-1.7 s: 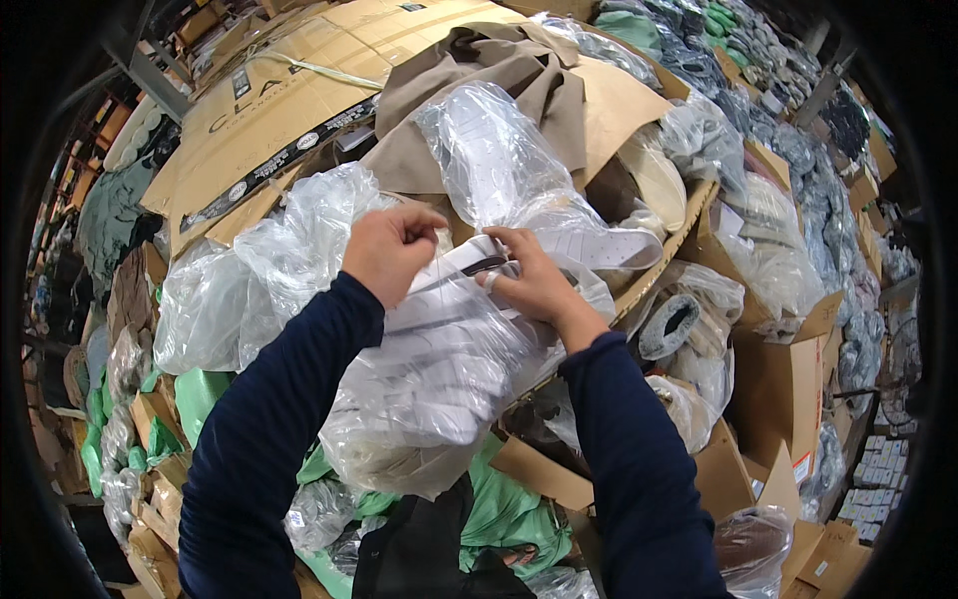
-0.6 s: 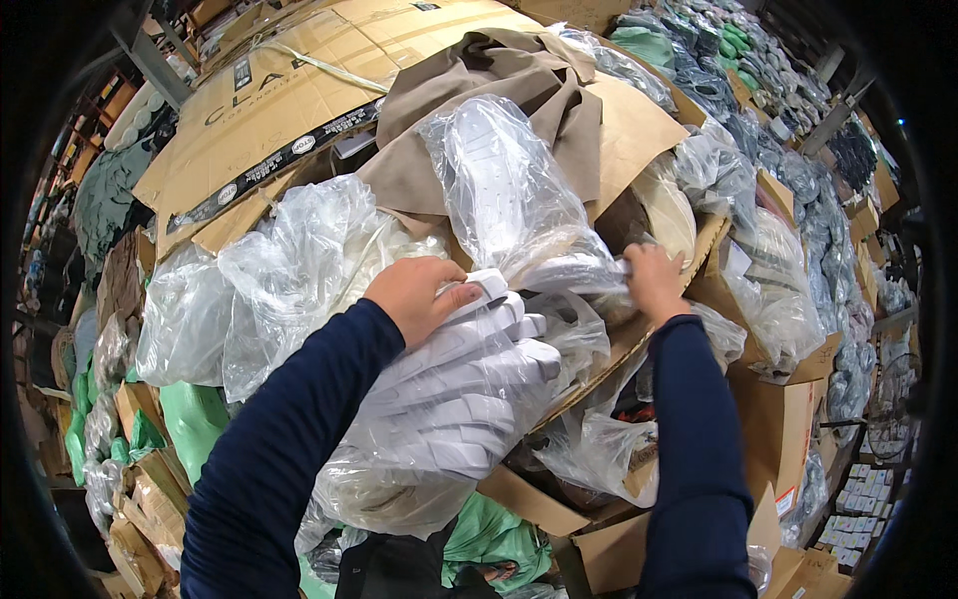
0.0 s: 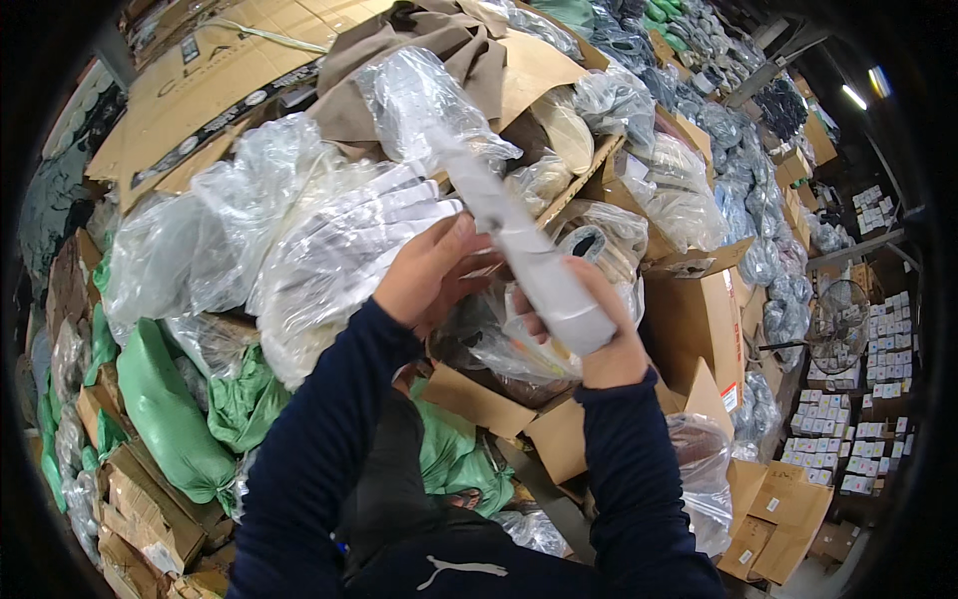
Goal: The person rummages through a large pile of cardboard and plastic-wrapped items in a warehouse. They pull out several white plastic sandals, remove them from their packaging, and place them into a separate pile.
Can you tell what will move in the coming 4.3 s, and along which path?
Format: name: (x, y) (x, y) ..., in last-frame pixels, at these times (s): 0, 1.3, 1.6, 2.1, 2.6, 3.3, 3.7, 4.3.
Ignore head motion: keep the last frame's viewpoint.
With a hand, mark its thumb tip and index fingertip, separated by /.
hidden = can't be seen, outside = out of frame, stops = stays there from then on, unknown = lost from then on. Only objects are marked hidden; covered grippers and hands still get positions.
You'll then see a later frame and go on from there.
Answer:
white perforated sandal sole: (527, 252) (266, 470) (280, 496) (293, 520) (326, 585) (195, 464) (154, 364) (191, 252)
left hand: (462, 216)/(490, 219) (215, 416)/(277, 372) (260, 452)/(290, 402) (282, 514)/(310, 503) (350, 596)/(319, 589) (216, 490)/(193, 459) (166, 418)/(156, 371) (170, 293)/(185, 264)
right hand: (555, 260)/(523, 277) (529, 338)/(522, 324) (544, 343)/(538, 316) (523, 448)/(521, 432) (563, 519)/(575, 502) (625, 545)/(637, 532) (641, 566)/(650, 549) (605, 551)/(621, 536)

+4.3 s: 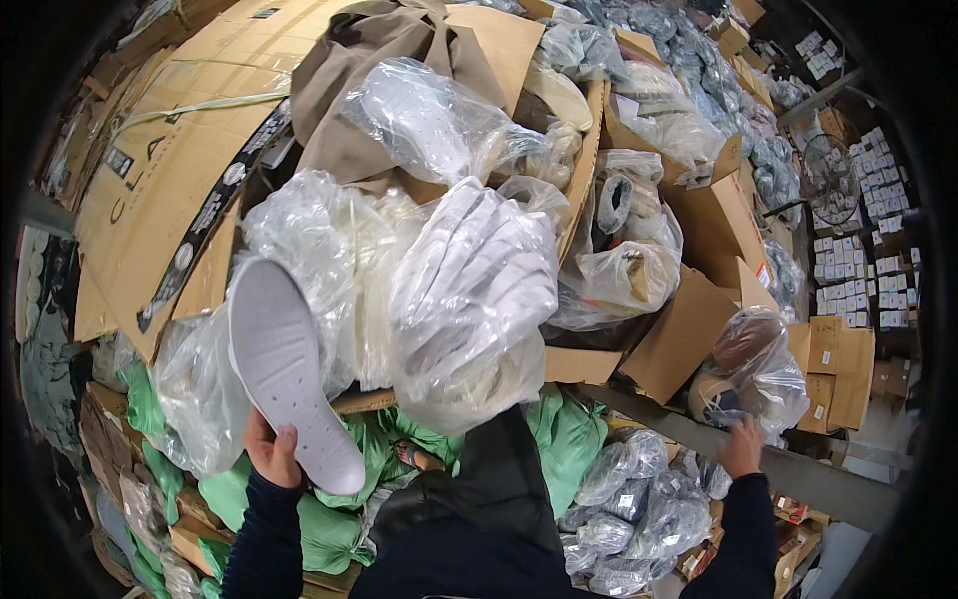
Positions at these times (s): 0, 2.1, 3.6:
white perforated sandal sole: (290, 374) (591, 349) (567, 268)
clear bag of white soles: (473, 285) (452, 444) (414, 485)
left hand: (289, 426)/(277, 386) (309, 481)/(348, 427) (304, 445)/(302, 436)
right hand: (726, 444)/(732, 427) (604, 404)/(530, 402) (565, 315)/(564, 329)

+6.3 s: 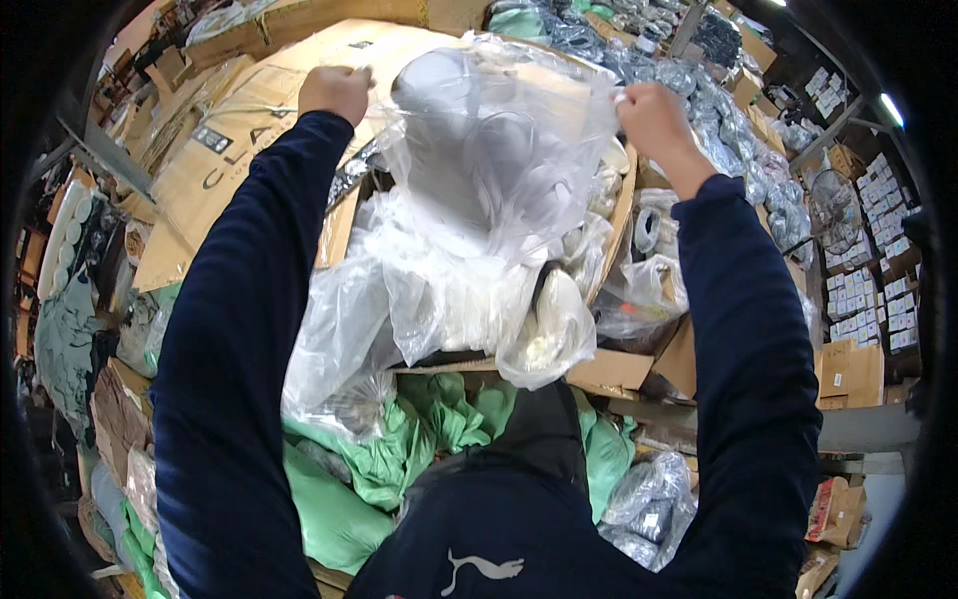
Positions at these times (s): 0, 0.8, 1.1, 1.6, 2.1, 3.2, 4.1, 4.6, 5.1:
white perforated sandal sole: hidden hidden hidden hidden (536, 322) (508, 250) (500, 250) (519, 215) (519, 215)
clear bag of white soles: (494, 150) (489, 240) (498, 248) (483, 244) (475, 261) (450, 272) (443, 268) (424, 256) (424, 256)
left hand: (379, 76)/(369, 88) (446, 337)/(446, 342) (472, 369)/(464, 374) (493, 332)/(460, 278) (433, 296)/(424, 277) (424, 237)/(421, 204) (421, 233)/(421, 224) (392, 312)/(396, 299) (557, 310)/(563, 288)
right hand: (614, 96)/(622, 102) (543, 218)/(543, 219) (557, 281)/(564, 270) (513, 268)/(518, 263) (563, 325)/(568, 310) (558, 239)/(551, 247) (540, 240)/(538, 247) (492, 360)/(490, 358) (570, 255)/(577, 233)

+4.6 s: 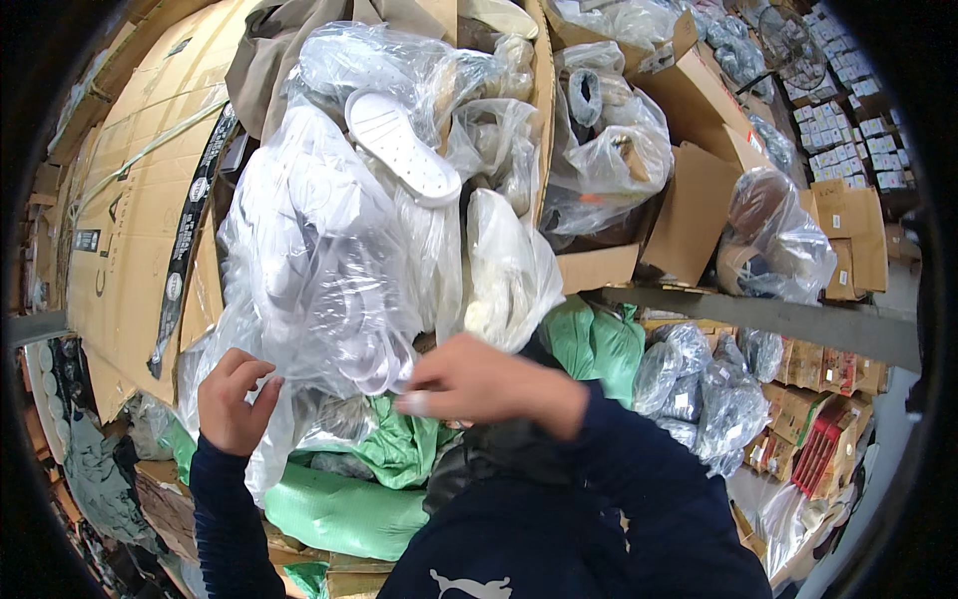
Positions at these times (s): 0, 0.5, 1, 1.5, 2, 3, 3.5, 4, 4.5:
clear bag of beige soles: hidden hidden (495, 137) (495, 137) (488, 143) (459, 213) (452, 308) (376, 417) (335, 454)
large open translucent plastic bag: (501, 225) (517, 236) (498, 176) (482, 227) (476, 196) (476, 83) stops
left hand: (276, 379)/(271, 365) (486, 274)/(484, 237) (534, 225)/(530, 190) (413, 151)/(426, 93) (430, 116)/(428, 92) (455, 332)/(456, 297) (419, 373)/(429, 340) (366, 390)/(389, 365) (424, 450)/(425, 417)
right hand: (416, 389)/(418, 377) (497, 159)/(496, 128) (488, 54)/(480, 55) (498, 128)/(494, 126) (478, 158)/(497, 130) (510, 390)/(510, 365) (517, 313)/(551, 240) (472, 361)/(504, 276) (447, 404)/(467, 319)

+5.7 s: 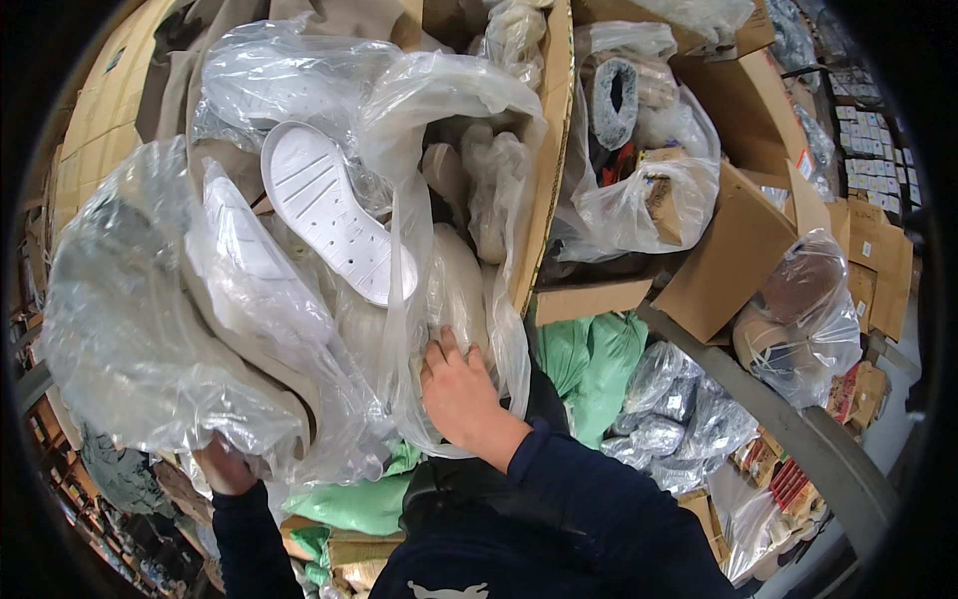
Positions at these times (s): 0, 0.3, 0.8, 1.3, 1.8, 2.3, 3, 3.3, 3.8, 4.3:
clear bag of beige soles: (172, 314) (180, 319) (176, 334) (211, 377) (198, 454) (174, 383) (183, 334) hidden hidden hidden
clear bag of cream soles: (454, 307) (454, 307) (456, 304) (449, 398) (285, 442) (266, 465) (183, 407) (199, 405) (176, 422) (185, 431)
crinkled clear bag of beige soles: (497, 187) (497, 187) (497, 187) (497, 187) (497, 187) (497, 187) (497, 187) (484, 197) (483, 199) (491, 209)
large open translucent plastic bag: (449, 240) (449, 240) (449, 240) (449, 240) (449, 240) (449, 240) (449, 240) (449, 240) (449, 240) (443, 272)
left hand: (214, 430)/(204, 402) (188, 418)/(194, 393) (240, 422)/(226, 399) (304, 457)/(295, 433) (342, 525)/(324, 482) (289, 494)/(289, 469) (181, 454)/(188, 434) (188, 436)/(210, 422) (133, 454)/(142, 455) (445, 414)/(423, 371)
right hand: (430, 395)/(432, 357) (444, 388)/(447, 338) (469, 336)/(475, 295) (607, 538)/(633, 496) (429, 547)/(413, 523) (388, 582)/(368, 570) (618, 312)/(615, 280) (492, 190)/(513, 162) (493, 165)/(495, 161) (439, 313)/(446, 296)

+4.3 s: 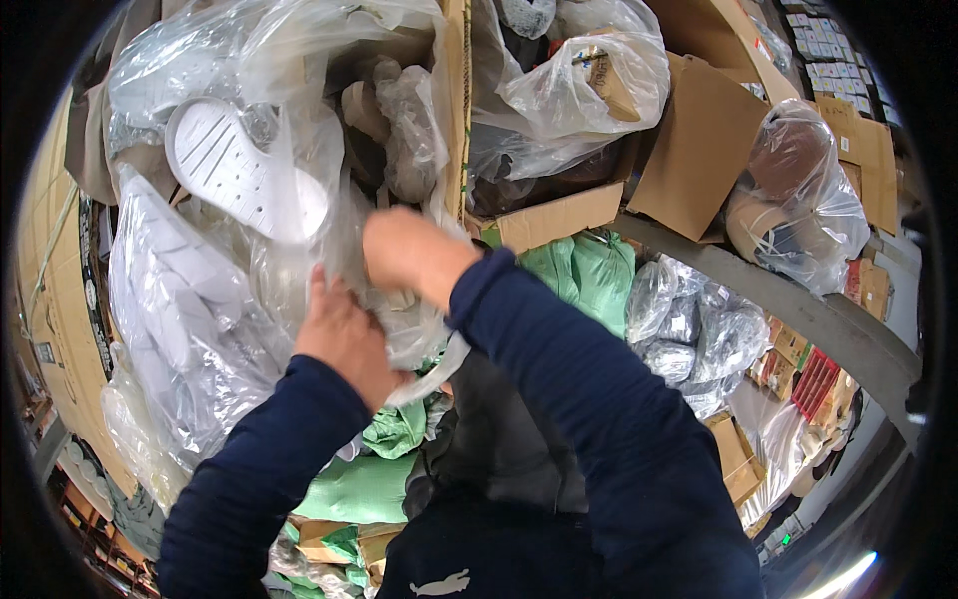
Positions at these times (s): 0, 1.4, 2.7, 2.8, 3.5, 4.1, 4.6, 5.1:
beige perforated sandal sole: hidden (359, 197) (383, 347) (383, 344) hidden hidden hidden hidden
crinkled clear bag of beige soles: (409, 127) (409, 127) (405, 134) (406, 136) (271, 390) (285, 582) outside (223, 534)
large open translucent plastic bag: (374, 210) (341, 272) (357, 180) stops
left hand: (399, 365)/(365, 320) (324, 425)/(301, 410) (350, 428)/(334, 359) (349, 426)/(333, 358) (308, 314)/(378, 255) (272, 536)/(308, 477) (286, 551)/(304, 508) (204, 501)/(204, 473)
right hand: (377, 254)/(384, 235) (378, 219)/(376, 190) (400, 127)/(409, 117) (404, 125)/(411, 117) (535, 564)/(445, 499) outside outside (382, 591)/(351, 591)

